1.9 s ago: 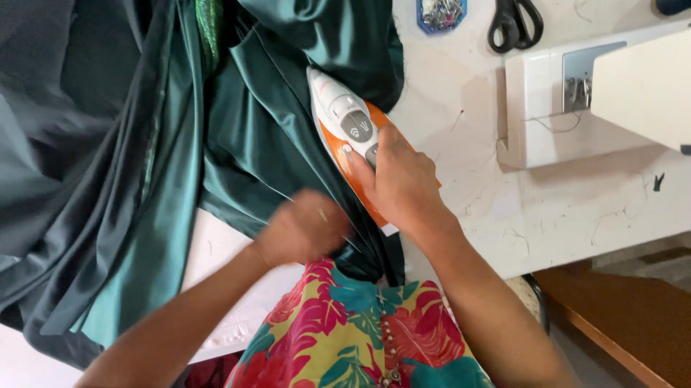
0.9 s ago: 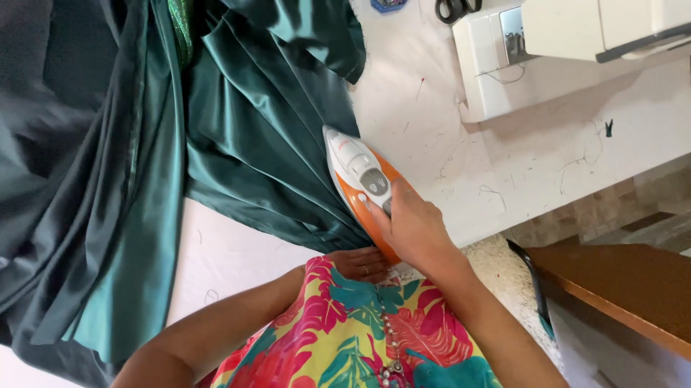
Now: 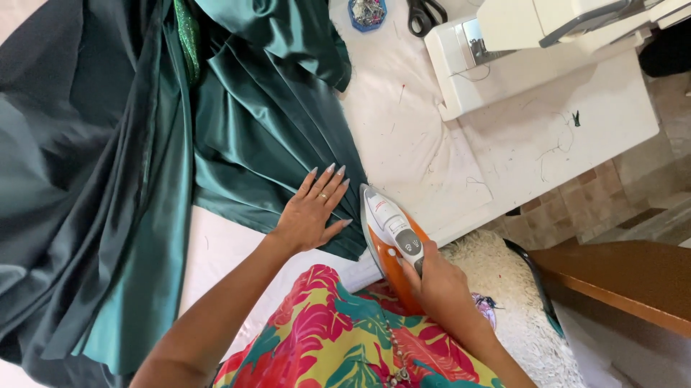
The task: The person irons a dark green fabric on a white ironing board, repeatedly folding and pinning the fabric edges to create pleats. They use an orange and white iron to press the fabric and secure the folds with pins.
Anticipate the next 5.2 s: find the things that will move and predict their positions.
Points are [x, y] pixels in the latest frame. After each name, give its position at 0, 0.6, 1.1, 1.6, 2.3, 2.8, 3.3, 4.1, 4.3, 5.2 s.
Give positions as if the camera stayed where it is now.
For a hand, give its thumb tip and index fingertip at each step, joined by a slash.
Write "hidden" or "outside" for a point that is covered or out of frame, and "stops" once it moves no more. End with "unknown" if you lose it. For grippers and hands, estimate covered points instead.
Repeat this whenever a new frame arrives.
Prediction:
orange and white iron: [397, 244] [396, 240] [376, 183] [358, 139] [344, 129] [373, 167] [351, 135] [434, 261] [440, 268] [628, 129]
dark green satin fabric: [259, 135] [259, 135] [259, 135] [256, 137] [249, 131] [254, 128] [261, 131] [288, 126] stops
left hand: [351, 222]/[350, 181] [354, 212]/[352, 174] [379, 269]/[386, 249] [384, 277]/[393, 254] [382, 274]/[389, 255] [386, 273]/[393, 256] [386, 276]/[392, 259] [365, 283]/[349, 288] [362, 270]/[347, 274] [342, 277]/[333, 274]
right hand: [402, 264]/[419, 249] [401, 256]/[419, 249] [380, 185]/[402, 177] [360, 137]/[379, 127] [342, 127]/[367, 117] [377, 166]/[396, 158] [348, 133]/[372, 129] [420, 271]/[429, 254] [434, 292]/[449, 287] [622, 153]/[650, 158]

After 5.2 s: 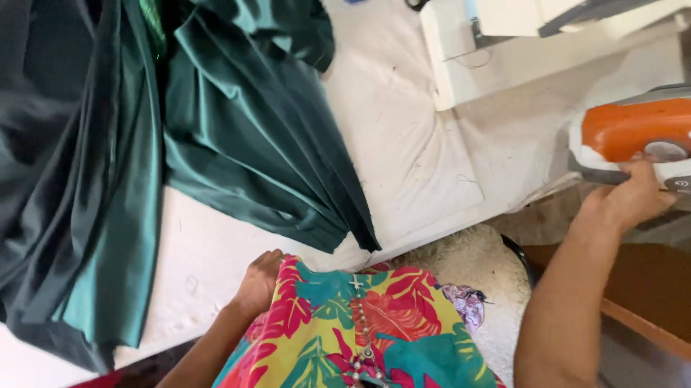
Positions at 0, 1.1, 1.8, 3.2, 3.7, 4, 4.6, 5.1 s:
orange and white iron: [639, 138] [610, 134] stops
dark green satin fabric: [238, 119] [223, 136] [229, 133] [248, 122] stops
left hand: [305, 273]/[297, 269] [163, 179]/[171, 181] [201, 219]/[202, 225] [230, 181]/[241, 179] [278, 223]/[285, 213] [295, 217]/[296, 210] [328, 226]/[336, 219] [337, 222]/[344, 215]
right hand: [625, 166]/[658, 175] [329, 227]/[343, 203] [365, 196]/[372, 183] [365, 226]/[364, 223] [356, 225]/[354, 219] [360, 229]/[359, 225] [360, 208]/[362, 209] [367, 221]/[374, 224]

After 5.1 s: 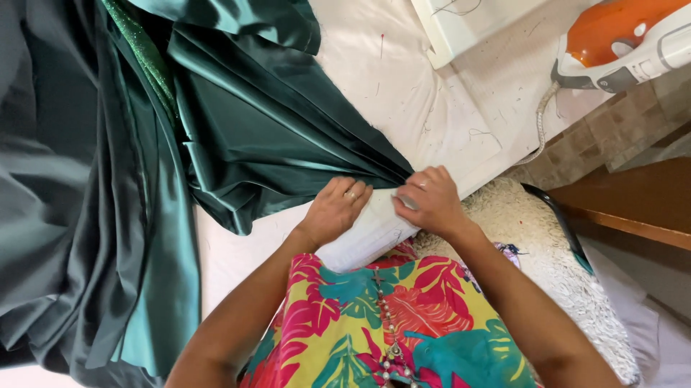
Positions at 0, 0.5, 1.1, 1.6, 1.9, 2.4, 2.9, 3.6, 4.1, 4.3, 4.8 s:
dark green satin fabric: [255, 116] [255, 115] [256, 113] [255, 112] [255, 112] [256, 112] [256, 112] [255, 111] [258, 105] [261, 99] [265, 101]
left hand: [365, 200]/[370, 192] [380, 224]/[380, 193] [362, 199]/[365, 181] [326, 169]/[336, 158] [334, 174]/[332, 165] [343, 190]/[343, 182] [367, 206]/[369, 162] [364, 214]/[366, 170] [358, 174]/[367, 123] [364, 179]/[377, 132] [377, 209]/[397, 171]
right hand: [395, 193]/[402, 193] [402, 182]/[399, 169] [397, 191]/[405, 181] [396, 197]/[389, 191] [389, 189]/[386, 175] [384, 194]/[379, 187] [404, 175]/[406, 158] [391, 185]/[381, 171] [396, 199]/[386, 187] [402, 206]/[391, 195] [430, 190]/[433, 173]

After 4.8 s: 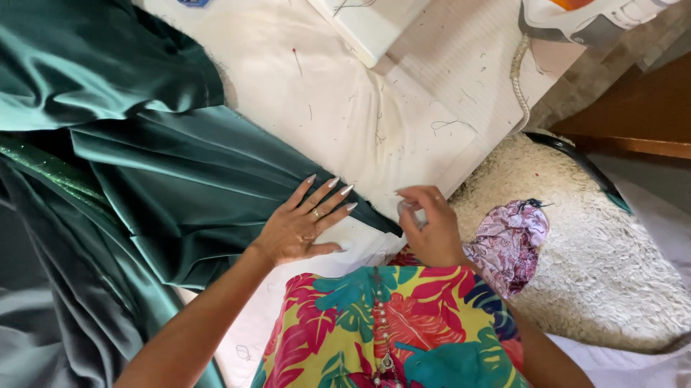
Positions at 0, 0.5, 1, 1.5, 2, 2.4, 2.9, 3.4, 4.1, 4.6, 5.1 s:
dark green satin fabric: [178, 183] [179, 182] [179, 185] [179, 196] [166, 198] [143, 193] [121, 200] [117, 202] [111, 207] [102, 208] [115, 201]
left hand: [344, 251]/[355, 205] [344, 251]/[358, 208] [342, 248]/[351, 204] [350, 221]/[350, 203] [333, 223]/[336, 208] [246, 179]/[246, 188] [243, 182]/[242, 183] [237, 185]/[234, 186] [249, 185]/[243, 181] [228, 186]/[223, 177] [242, 178]/[238, 178]
right hand: [400, 211]/[399, 192] [364, 216]/[374, 205] [366, 213]/[373, 208] [368, 209]/[372, 203] [356, 201]/[364, 199] [289, 178]/[282, 161] [228, 185]/[212, 171] [226, 180]/[206, 160] [214, 190]/[193, 161] [211, 185]/[187, 160] [217, 182]/[195, 149]

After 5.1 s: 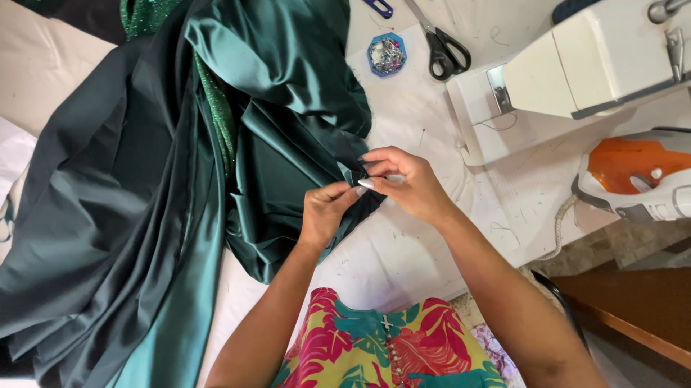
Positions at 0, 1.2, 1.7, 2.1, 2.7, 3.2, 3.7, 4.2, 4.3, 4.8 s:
dark green satin fabric: [279, 162] [300, 175] [300, 177] [297, 178] [301, 182] [304, 195] [302, 196] stops
left hand: [362, 191]/[359, 189] [418, 255]/[419, 250] [401, 270]/[407, 265] [426, 247]/[420, 253] stops
right hand: [369, 184]/[367, 156] [425, 258]/[424, 253] [430, 260]/[430, 253] [432, 255]/[431, 247] [450, 268]/[448, 259] [452, 267]/[452, 268] [454, 269]/[457, 264] [450, 280]/[462, 260] [450, 282]/[465, 262] [452, 280]/[459, 267]

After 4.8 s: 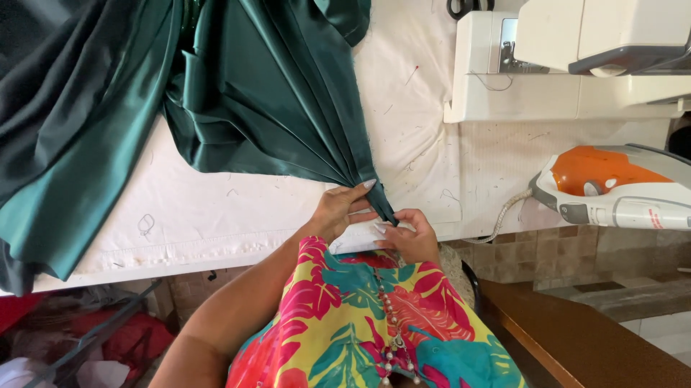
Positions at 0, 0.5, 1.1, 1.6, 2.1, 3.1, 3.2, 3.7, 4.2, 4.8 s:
right hand: [385, 228]/[396, 221] [393, 219]/[397, 221] [385, 221]/[388, 220] [384, 221]/[387, 220] [383, 223]/[393, 213] [376, 224]/[379, 223] [375, 223]/[378, 223] [379, 224]/[383, 221] [380, 225]/[385, 219] [393, 196]/[395, 190]

